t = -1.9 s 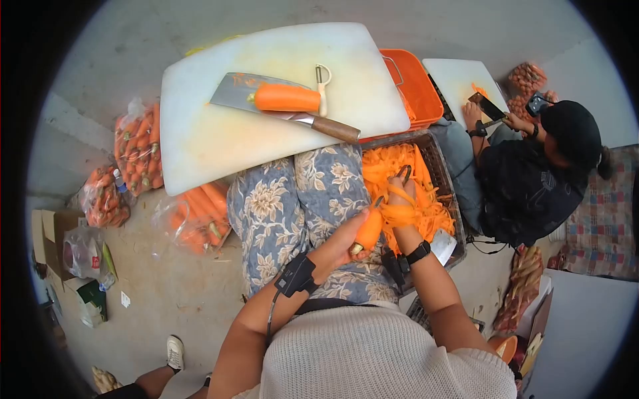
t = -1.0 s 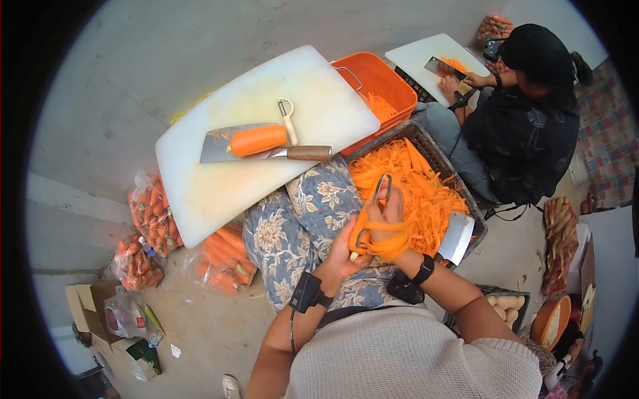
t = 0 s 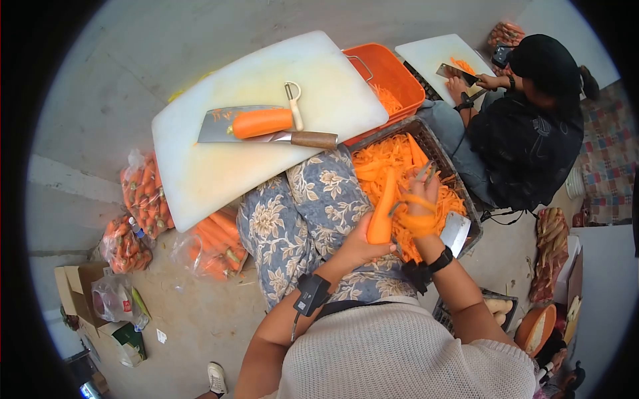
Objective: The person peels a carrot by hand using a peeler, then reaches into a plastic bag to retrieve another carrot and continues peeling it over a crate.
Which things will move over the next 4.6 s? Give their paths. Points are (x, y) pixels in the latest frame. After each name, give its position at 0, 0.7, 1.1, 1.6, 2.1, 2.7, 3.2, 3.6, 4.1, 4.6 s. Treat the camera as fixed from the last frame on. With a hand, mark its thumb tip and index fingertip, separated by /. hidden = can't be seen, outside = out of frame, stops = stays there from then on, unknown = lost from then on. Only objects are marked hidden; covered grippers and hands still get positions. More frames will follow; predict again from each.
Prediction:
long tapered carrot: (382, 209) (386, 215) (386, 203) (382, 232) (369, 216) (359, 249) (256, 223) (164, 171) (180, 156) (172, 163)
metal peeler: (414, 187) (413, 168) (431, 177) (421, 161) (432, 169) (400, 164) (429, 158) (421, 173) (425, 181) (419, 185)
left hand: (394, 246)/(384, 215) (388, 253)/(386, 222) (391, 250)/(388, 211) (383, 269)/(386, 233) (367, 266)/(378, 236) (354, 282)/(372, 261) (261, 254)/(264, 228) (180, 179)/(170, 185) (190, 164)/(163, 164) (161, 254)/(165, 223)
right hand: (411, 177)/(417, 171) (417, 149)/(419, 156) (430, 171)/(438, 156) (423, 148)/(428, 147) (432, 160)/(437, 149) (404, 149)/(412, 136) (422, 154)/(429, 162) (416, 172)/(421, 177) (420, 174)/(424, 181) (410, 176)/(414, 184)

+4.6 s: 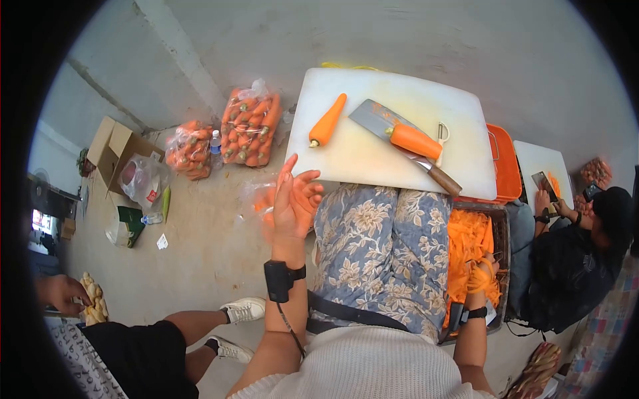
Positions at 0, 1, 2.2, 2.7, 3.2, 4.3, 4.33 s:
left hand: (281, 180)/(297, 159) (283, 200)/(283, 199) (283, 214)/(282, 211) (290, 212)/(282, 209) (354, 179)/(352, 172) (373, 195)/(370, 187) (375, 192)/(372, 183)
right hand: (488, 251)/(487, 258) (491, 255)/(488, 262) (484, 263)/(484, 270) (471, 269)/(475, 273) (465, 292)/(469, 286) (475, 279)/(481, 269) (476, 282)/(482, 273)

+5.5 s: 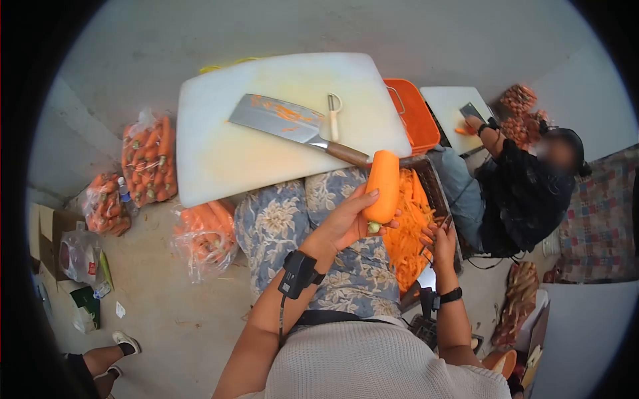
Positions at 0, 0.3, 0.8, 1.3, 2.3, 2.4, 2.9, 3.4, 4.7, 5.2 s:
short thick cut carrot: (381, 188) (394, 234) (390, 230) (392, 236) (392, 230) (395, 234) (394, 237) (391, 229) (392, 237) (395, 237)
metal peeler: (437, 232) (429, 229) (407, 206) (409, 202) (410, 208) (415, 208) (416, 211) (425, 211) (408, 205) (417, 209)
left hand: (374, 189)/(387, 189) (389, 223)/(402, 235) (383, 215)/(393, 224) (386, 218)/(393, 226) (382, 217)/(391, 219) (390, 223)/(392, 220) (388, 223)/(394, 228) (384, 219)/(389, 218) (386, 223)/(386, 221) (386, 226)/(394, 227)
right hand: (436, 228)/(440, 224) (425, 229)/(432, 218) (402, 205)/(404, 201) (409, 193)/(407, 201) (406, 207)/(408, 205) (412, 204)/(413, 206) (413, 198)/(411, 206) (426, 198)/(425, 200) (410, 194)/(408, 204) (422, 191)/(415, 202)

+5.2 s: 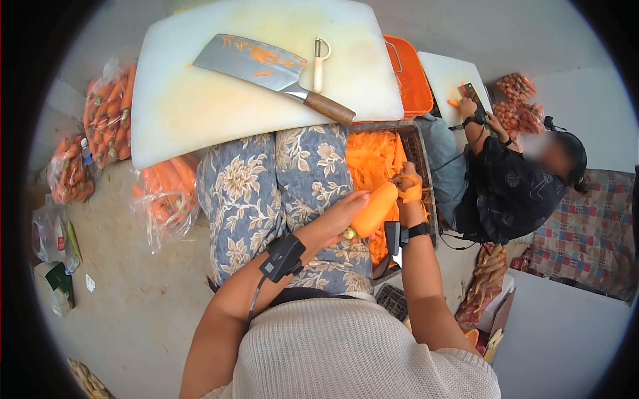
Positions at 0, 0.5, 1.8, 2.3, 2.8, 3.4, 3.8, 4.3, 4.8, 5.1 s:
short thick cut carrot: (374, 208) (367, 197) (369, 203) (360, 199) (362, 200) (366, 206) (368, 209) (365, 201) (367, 205) (368, 208)
metal peeler: (400, 179) (397, 177) (398, 172) (401, 184) (385, 169) (386, 166) (397, 178) (391, 178) (387, 173) (387, 168)
left hand: (367, 197)/(375, 198) (360, 181)/(369, 183) (364, 191)/(373, 198) (353, 183)/(370, 190) (358, 183)/(368, 182) (362, 187)/(369, 188) (362, 188)/(372, 192) (352, 182)/(367, 185) (360, 187)/(361, 183) (362, 190)/(365, 190)
right hand: (408, 160)/(399, 170) (392, 172)/(391, 168) (403, 156)/(397, 161) (407, 169)/(405, 172) (380, 163)/(379, 163) (386, 147)/(383, 158) (400, 161)/(397, 166) (388, 172)/(395, 175) (388, 156)/(386, 164) (388, 152)/(386, 158)

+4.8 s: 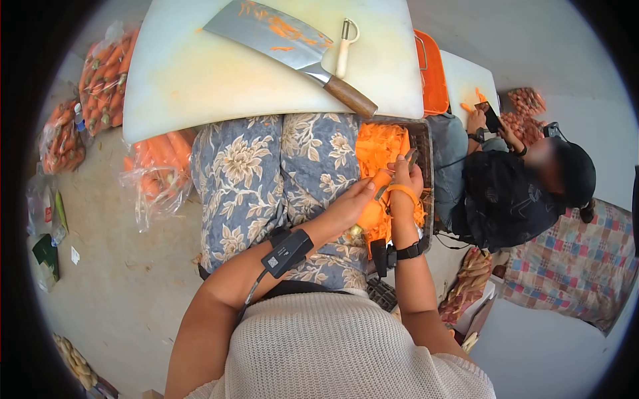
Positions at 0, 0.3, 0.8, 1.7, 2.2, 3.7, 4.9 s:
left hand: (370, 184)/(369, 179) (371, 187)/(372, 186) (377, 195)/(381, 195) (369, 182)/(381, 186) (369, 183)/(372, 189) (362, 180)/(372, 185) (372, 184)/(375, 195)
right hand: (402, 156)/(398, 163) (401, 151)/(396, 155) (407, 168)/(403, 171) (394, 173)/(397, 181) (401, 156)/(397, 161) (386, 167)/(391, 174) (394, 153)/(390, 159)

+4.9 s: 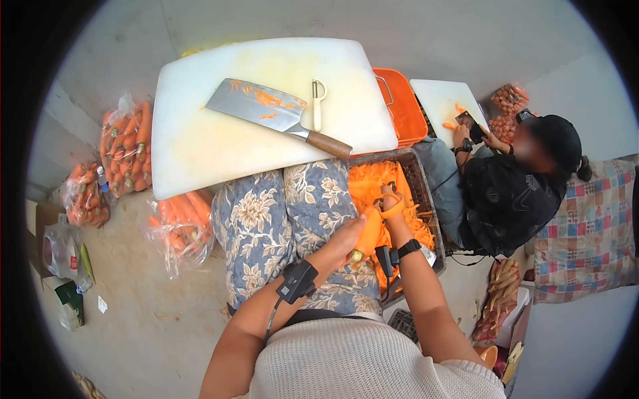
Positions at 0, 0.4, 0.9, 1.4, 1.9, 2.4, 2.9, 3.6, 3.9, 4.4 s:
metal peeler: (385, 197) (399, 223) (382, 205) (382, 200) (384, 192) (410, 217) (384, 199) (383, 191) (382, 196) (396, 213)
right hand: (384, 185)/(382, 191) (397, 217)/(395, 222) (381, 203)/(383, 205) (382, 191)/(382, 194) (384, 181)/(382, 185) (410, 205)/(414, 211) (376, 203)/(385, 202) (378, 184)/(378, 190) (379, 184)/(378, 187) (397, 204)/(398, 208)

